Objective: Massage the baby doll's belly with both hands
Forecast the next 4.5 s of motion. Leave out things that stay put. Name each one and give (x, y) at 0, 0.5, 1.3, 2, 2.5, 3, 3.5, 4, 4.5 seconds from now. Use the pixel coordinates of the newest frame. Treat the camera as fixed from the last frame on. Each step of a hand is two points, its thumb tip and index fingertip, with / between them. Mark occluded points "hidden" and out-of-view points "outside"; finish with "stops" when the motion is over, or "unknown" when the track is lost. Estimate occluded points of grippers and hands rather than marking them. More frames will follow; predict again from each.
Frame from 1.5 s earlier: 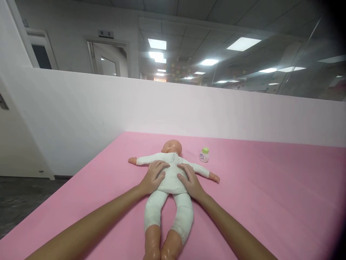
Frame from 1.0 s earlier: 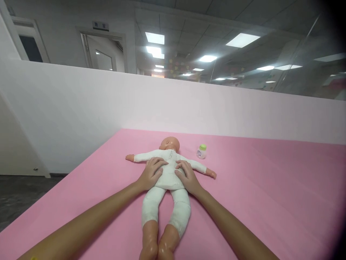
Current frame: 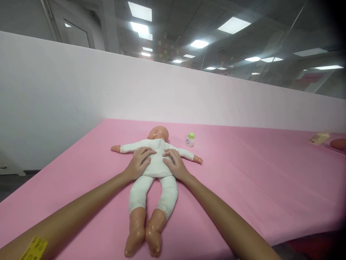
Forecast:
right hand: (165, 159)/(164, 157) (165, 160)/(164, 158) (165, 160)/(163, 152) (165, 160)/(163, 150) (164, 160)/(164, 157) stops

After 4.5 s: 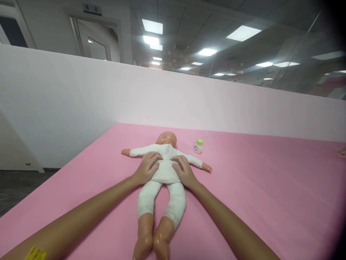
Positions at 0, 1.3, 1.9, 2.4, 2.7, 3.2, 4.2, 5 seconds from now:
left hand: (159, 162)/(164, 161) (159, 162)/(164, 161) (159, 162)/(164, 161) (159, 162)/(163, 161) (158, 162)/(162, 162) (158, 162)/(163, 161) (158, 162)/(163, 162) (164, 170)/(169, 156)

